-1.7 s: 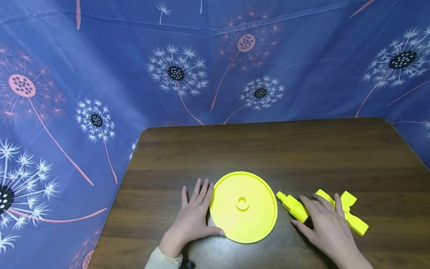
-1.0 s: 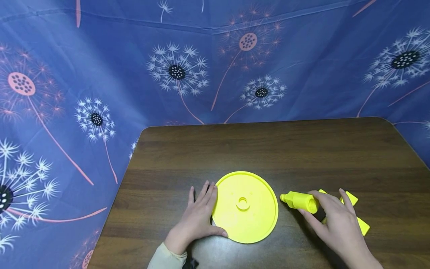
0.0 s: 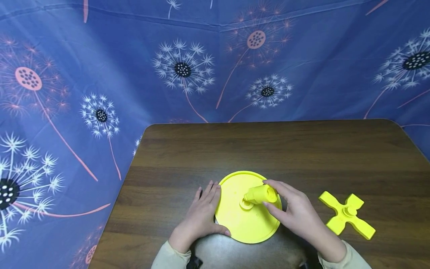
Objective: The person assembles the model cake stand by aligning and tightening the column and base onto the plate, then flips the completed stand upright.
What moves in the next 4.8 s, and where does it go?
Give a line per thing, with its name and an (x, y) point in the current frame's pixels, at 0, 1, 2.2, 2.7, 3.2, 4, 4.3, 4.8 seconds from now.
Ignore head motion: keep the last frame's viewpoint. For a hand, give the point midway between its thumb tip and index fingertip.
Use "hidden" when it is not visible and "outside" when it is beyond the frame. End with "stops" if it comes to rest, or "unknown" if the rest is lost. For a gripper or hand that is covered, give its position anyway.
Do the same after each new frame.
yellow threaded column: (260, 195) (252, 198) stops
right hand: (270, 196) (256, 197) (250, 198) (248, 193) (249, 197) (250, 192) (250, 195) (253, 200)

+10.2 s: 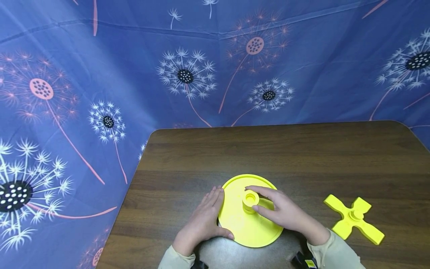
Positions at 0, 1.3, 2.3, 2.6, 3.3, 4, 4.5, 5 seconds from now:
yellow cross-shaped base: (353, 217) (353, 217) (353, 217) (353, 217) (353, 217) (353, 217) (352, 213) (347, 201)
right hand: (253, 199) (253, 197) (253, 199) (254, 200) (277, 199) (377, 231) (382, 227) (367, 203)

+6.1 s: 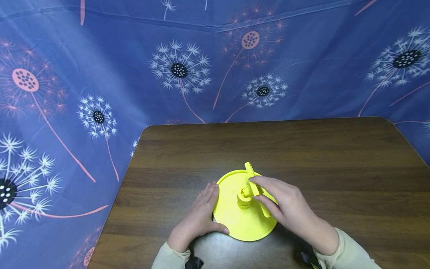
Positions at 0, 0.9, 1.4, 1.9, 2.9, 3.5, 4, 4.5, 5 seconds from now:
yellow cross-shaped base: (255, 190) (244, 190) (244, 190) (247, 191) stops
right hand: (257, 191) (238, 209) (239, 204) (267, 173) (274, 204) (260, 221) (261, 216) (278, 183) (276, 195)

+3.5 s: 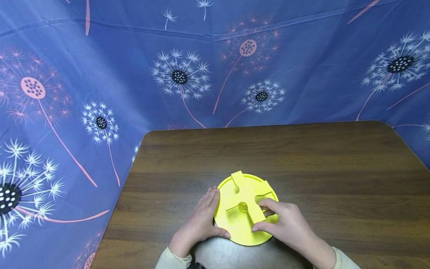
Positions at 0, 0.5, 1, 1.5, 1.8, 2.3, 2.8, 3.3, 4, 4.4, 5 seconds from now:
right hand: (259, 223) (260, 218) (277, 185) (275, 197) (273, 207) (262, 219) (254, 222) (274, 198) (276, 207) (264, 218) (256, 221)

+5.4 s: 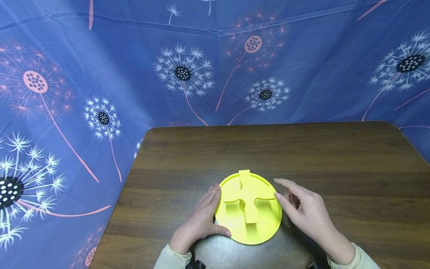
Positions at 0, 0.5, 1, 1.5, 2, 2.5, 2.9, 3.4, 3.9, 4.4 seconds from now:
right hand: (278, 193) (279, 196) (274, 209) (263, 219) (258, 221) (275, 200) (273, 196) (273, 199) (273, 198) (280, 203)

